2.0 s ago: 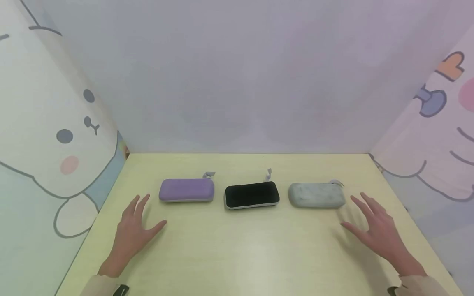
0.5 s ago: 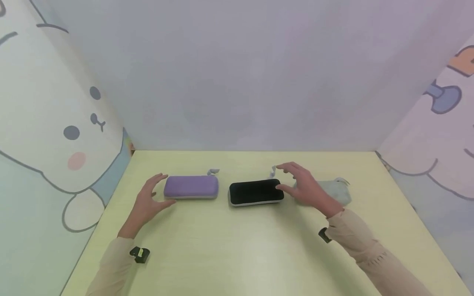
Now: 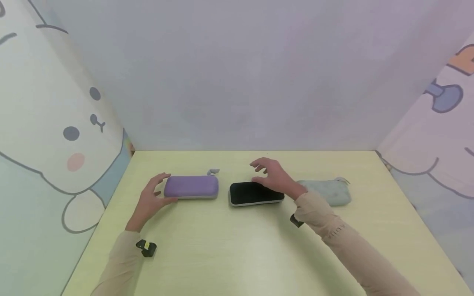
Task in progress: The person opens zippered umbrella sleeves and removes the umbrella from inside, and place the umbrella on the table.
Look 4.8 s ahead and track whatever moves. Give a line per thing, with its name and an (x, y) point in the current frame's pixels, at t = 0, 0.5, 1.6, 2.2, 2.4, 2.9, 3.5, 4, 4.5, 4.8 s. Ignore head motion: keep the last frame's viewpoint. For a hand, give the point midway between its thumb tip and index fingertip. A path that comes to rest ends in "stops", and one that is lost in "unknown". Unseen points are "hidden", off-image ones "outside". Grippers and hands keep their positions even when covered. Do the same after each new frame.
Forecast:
right hand: (252, 174) (228, 174) (212, 175) (212, 177) (213, 176) (215, 178) (211, 179) (212, 179) (216, 178) (219, 177)

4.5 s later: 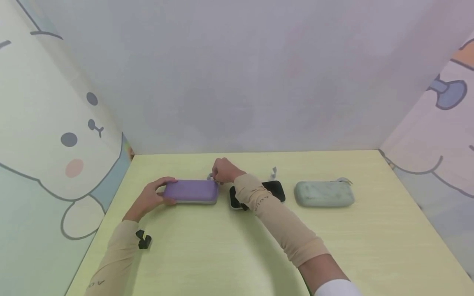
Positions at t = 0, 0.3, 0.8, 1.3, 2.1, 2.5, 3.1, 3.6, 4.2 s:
right hand: (216, 181) (218, 180) (220, 180) (221, 182) (222, 186) (223, 188) stops

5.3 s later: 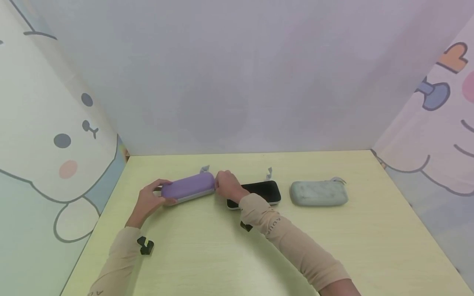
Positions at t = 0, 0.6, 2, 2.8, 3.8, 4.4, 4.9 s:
left hand: (171, 193) (171, 194) (172, 196) (173, 197) (176, 198) (174, 202) (175, 203)
right hand: (220, 190) (218, 189) (215, 188) (210, 191) (207, 192) stops

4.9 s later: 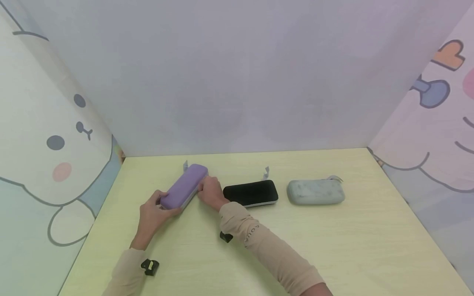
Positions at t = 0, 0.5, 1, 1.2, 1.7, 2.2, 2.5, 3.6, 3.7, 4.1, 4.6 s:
right hand: (203, 193) (197, 199) (195, 201) (194, 201) (195, 203) (193, 204) (195, 205) (197, 206) stops

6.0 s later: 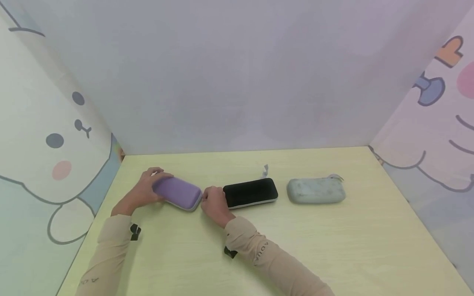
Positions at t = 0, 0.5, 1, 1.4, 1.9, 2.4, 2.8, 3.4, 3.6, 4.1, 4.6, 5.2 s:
right hand: (202, 203) (202, 202) (202, 202) (202, 202) (201, 204) (201, 205) (198, 205) (194, 207) (192, 207) (188, 210) (185, 211) (178, 211)

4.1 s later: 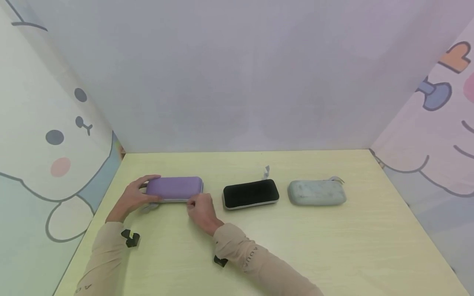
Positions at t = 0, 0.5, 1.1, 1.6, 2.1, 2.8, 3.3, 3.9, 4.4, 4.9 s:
purple zippered umbrella case: (175, 189) (175, 189) (175, 189) (175, 189) (175, 189) (175, 189) (174, 190) (174, 199) (174, 205) (173, 209)
left hand: (157, 189) (158, 188) (158, 188) (158, 188) (158, 188) (157, 189) (155, 192) (157, 204) (156, 212) (156, 228)
right hand: (188, 210) (186, 211) (179, 211) (171, 212) (166, 211) (171, 201) (188, 180) (190, 176) (182, 186) (182, 192)

